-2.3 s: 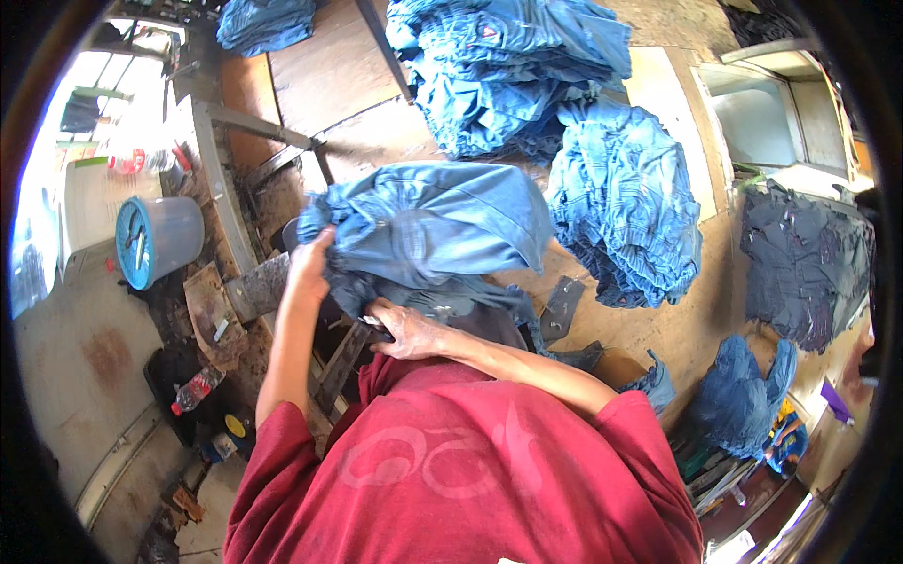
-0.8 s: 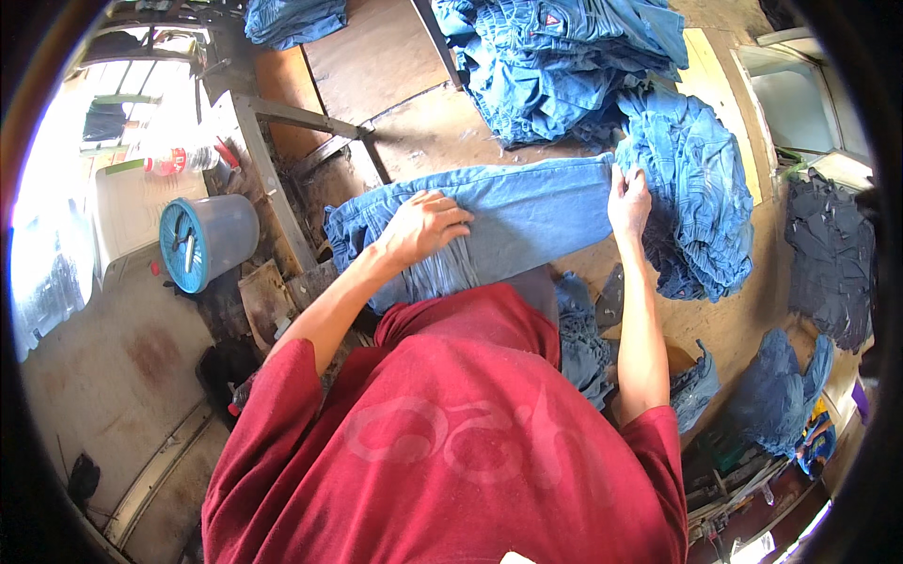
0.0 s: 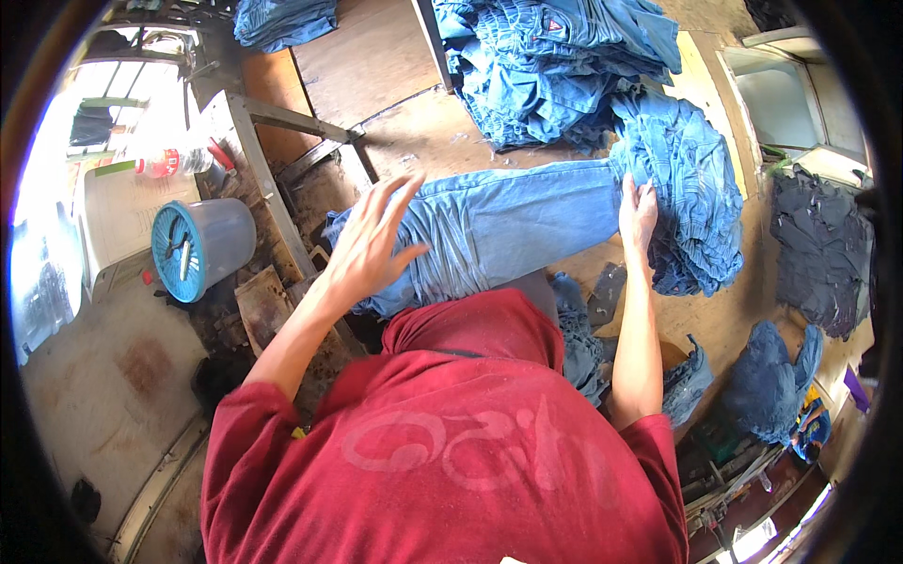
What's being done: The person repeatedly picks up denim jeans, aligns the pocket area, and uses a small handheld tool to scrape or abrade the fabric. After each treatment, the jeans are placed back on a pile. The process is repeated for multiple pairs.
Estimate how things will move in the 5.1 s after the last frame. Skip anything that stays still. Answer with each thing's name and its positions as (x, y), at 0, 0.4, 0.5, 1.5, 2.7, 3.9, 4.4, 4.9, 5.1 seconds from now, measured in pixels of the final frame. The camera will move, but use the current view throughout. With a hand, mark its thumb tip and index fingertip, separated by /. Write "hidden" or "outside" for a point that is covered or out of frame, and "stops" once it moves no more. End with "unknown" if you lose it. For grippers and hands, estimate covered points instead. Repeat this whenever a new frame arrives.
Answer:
small white-handled scraping blade: hidden hidden hidden (486, 209) (493, 237) (492, 208) (492, 208) (493, 208) (494, 216)
left hand: (422, 252)/(412, 187) (495, 173)/(483, 178) (493, 184)/(478, 183) stops
right hand: (624, 176)/(632, 189) (621, 170)/(636, 181) (629, 173)/(643, 182) (488, 225)/(482, 204) (495, 250)/(493, 226) (496, 229)/(492, 210) (496, 223)/(493, 211) (497, 222)/(495, 209) (498, 230)/(496, 215)

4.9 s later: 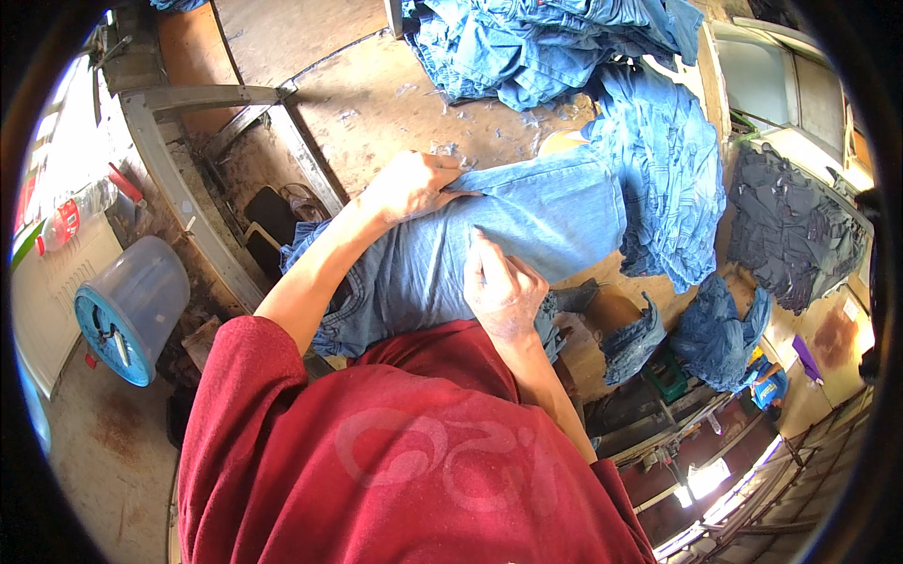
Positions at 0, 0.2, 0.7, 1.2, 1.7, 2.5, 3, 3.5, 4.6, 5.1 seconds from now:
small white-handled scraping blade: (477, 234) (478, 246) (480, 244) (483, 244) (485, 246) (470, 237) (472, 249) (474, 275) (488, 252) (497, 255)
left hand: (472, 201)/(454, 181) (471, 200)/(452, 181) (472, 200)/(454, 181) (471, 199)/(454, 181) (469, 200)/(454, 180) (472, 200)/(454, 181) (472, 196)/(448, 179) (473, 197)/(450, 177) (443, 268)/(438, 260) (449, 291)/(446, 287)
right hand: (481, 250)/(479, 236) (483, 262)/(481, 246) (485, 260)/(482, 246) (486, 260)/(484, 246) (488, 257)/(485, 246) (475, 256)/(471, 241) (477, 270)/(472, 251) (479, 291)/(477, 274) (491, 242)/(499, 241) (479, 265)/(478, 259)

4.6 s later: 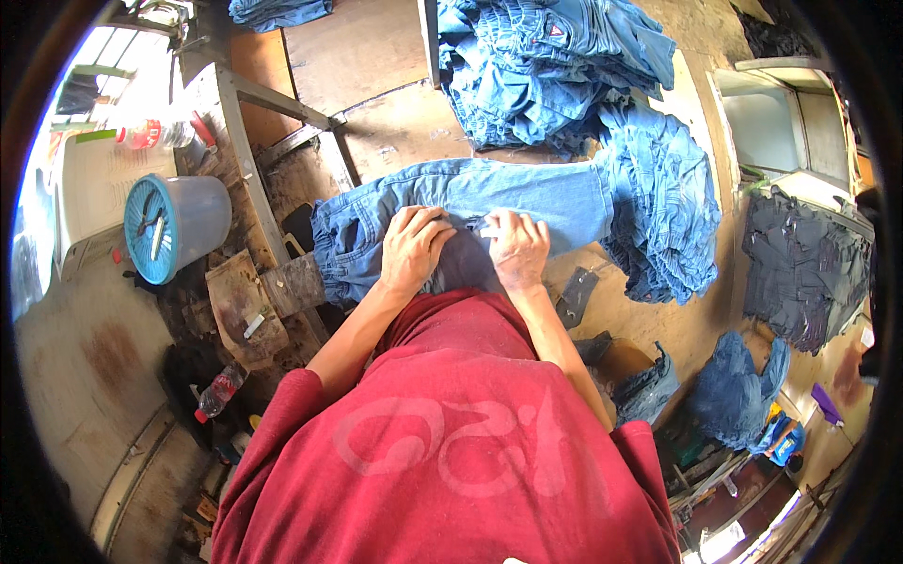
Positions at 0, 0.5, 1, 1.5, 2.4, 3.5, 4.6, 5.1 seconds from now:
small white-handled scraping blade: (490, 228) (496, 224) (511, 210) (509, 232) (506, 233) (515, 235) (534, 228) (523, 238)
left hand: (449, 235)/(445, 225) (452, 248)/(449, 239) (473, 254)/(467, 235) (479, 239)/(480, 244) (478, 240)/(480, 248) (463, 244)/(468, 253) (467, 249)/(468, 255) (472, 252)/(471, 261)
right hand: (492, 220)/(499, 218) (478, 228)/(480, 229) (491, 219)/(491, 218) (495, 245)/(494, 244) (490, 241)/(488, 248) (496, 247)/(495, 252) (515, 230)/(529, 247) (507, 243)/(516, 254)

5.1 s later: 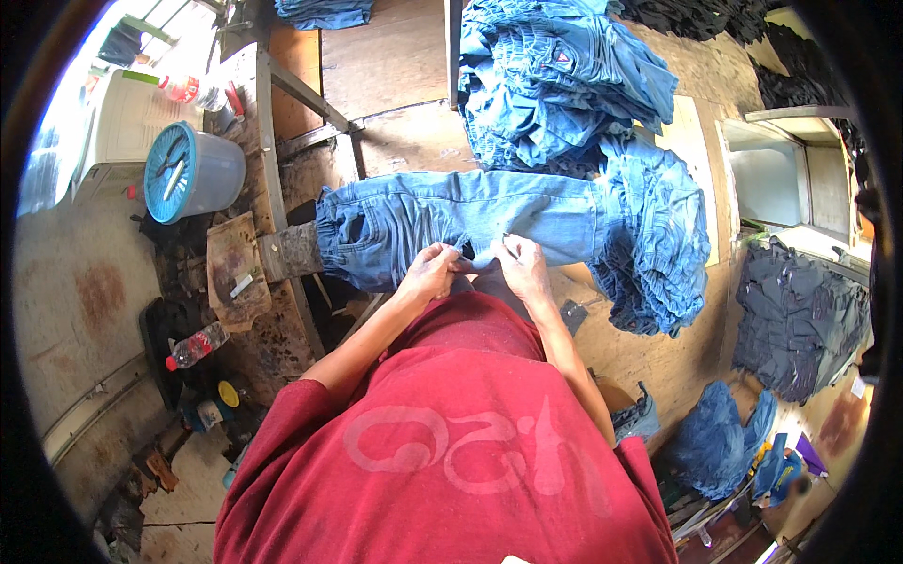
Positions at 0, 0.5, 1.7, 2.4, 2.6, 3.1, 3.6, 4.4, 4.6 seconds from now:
blue denim jeans: (457, 217) (460, 217) (462, 217) (466, 216) (468, 216) (476, 209) (467, 209) stops
small white-handled scraping blade: (509, 240) (512, 241) (509, 246) (513, 245) (512, 245) (498, 242) (478, 239) (511, 230) (509, 229)
left hand: (459, 246)/(457, 255) (459, 253)/(457, 260) (468, 254)/(465, 259) (466, 251)/(465, 259) (473, 254)/(471, 259) (435, 264)/(457, 217) (428, 262)/(466, 226) stops
right hand: (493, 242)/(501, 255) (495, 244)/(501, 256) (495, 247)/(502, 261) (500, 246)/(506, 256) (500, 246)/(506, 255) (504, 255)/(508, 250) (475, 263)/(478, 250) (514, 240)/(510, 241) (512, 236)/(504, 232)

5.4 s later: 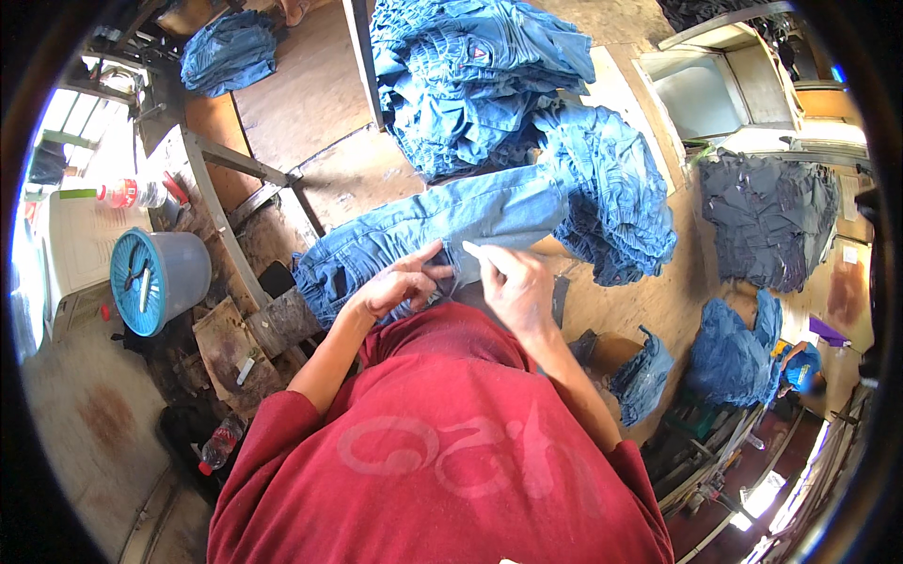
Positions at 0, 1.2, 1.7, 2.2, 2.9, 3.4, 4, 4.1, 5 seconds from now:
blue denim jeans: (432, 228) (429, 232) (431, 232) (431, 239) (429, 241) stops
small white-handled scraping blade: (471, 248) (456, 264) (480, 252) (472, 264) (470, 258) (475, 257) (550, 222) (561, 212) (569, 200)
left hand: (425, 288)/(437, 244) (416, 290)/(446, 243) (426, 291)/(445, 248) (447, 274)/(448, 280) (443, 270)/(448, 286) (431, 270)/(444, 280) (449, 274)/(446, 278) (447, 273)/(445, 278) (419, 278)/(418, 277)
right hand: (489, 256)/(480, 245) (478, 269)/(467, 261) (507, 255)/(492, 249) (468, 275)/(468, 275) (460, 275)/(461, 277) (465, 272)/(466, 276) (534, 225)/(546, 217) (544, 215)/(567, 205) (554, 202)/(561, 209)

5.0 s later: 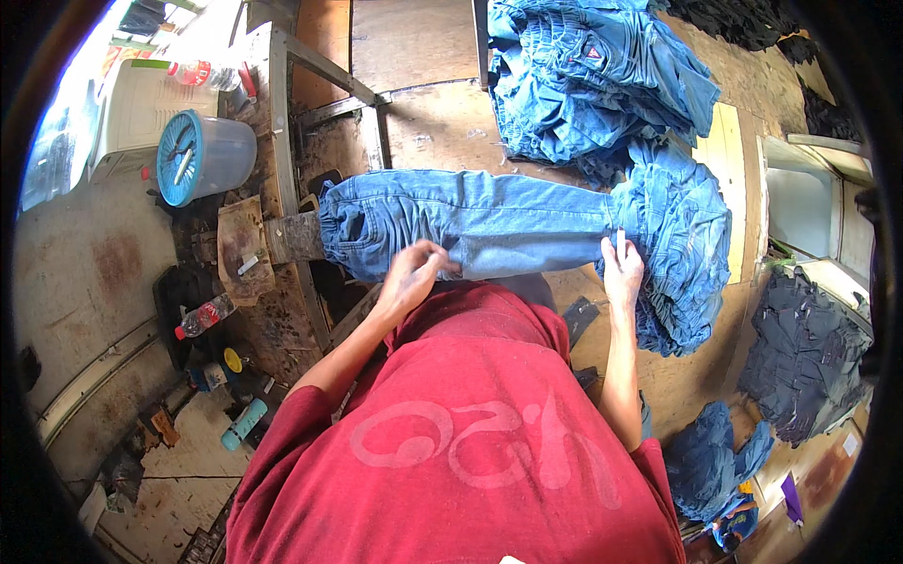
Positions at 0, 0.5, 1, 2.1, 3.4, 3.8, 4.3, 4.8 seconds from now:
blue denim jeans: (463, 224) (465, 224) (464, 224) (504, 213) (513, 218) (507, 231) (510, 233) (406, 228)
small white-handled scraping blade: (621, 244) (637, 202) (617, 241) (563, 306) (452, 270) (554, 228) (632, 197) (611, 257)
left hand: (434, 251)/(435, 249) (417, 166)/(411, 148) (355, 208)/(349, 201) (467, 207)/(460, 191) (393, 159)/(431, 159) (452, 253)/(458, 234) (418, 266)/(426, 253) (308, 259)/(284, 236)
right hand: (605, 239)/(609, 248) (617, 204)/(622, 202) (601, 234)/(605, 250) (546, 298)/(548, 325) (464, 281)/(472, 274) (557, 275)/(571, 280) (623, 187)/(644, 195) (596, 240)/(610, 250)

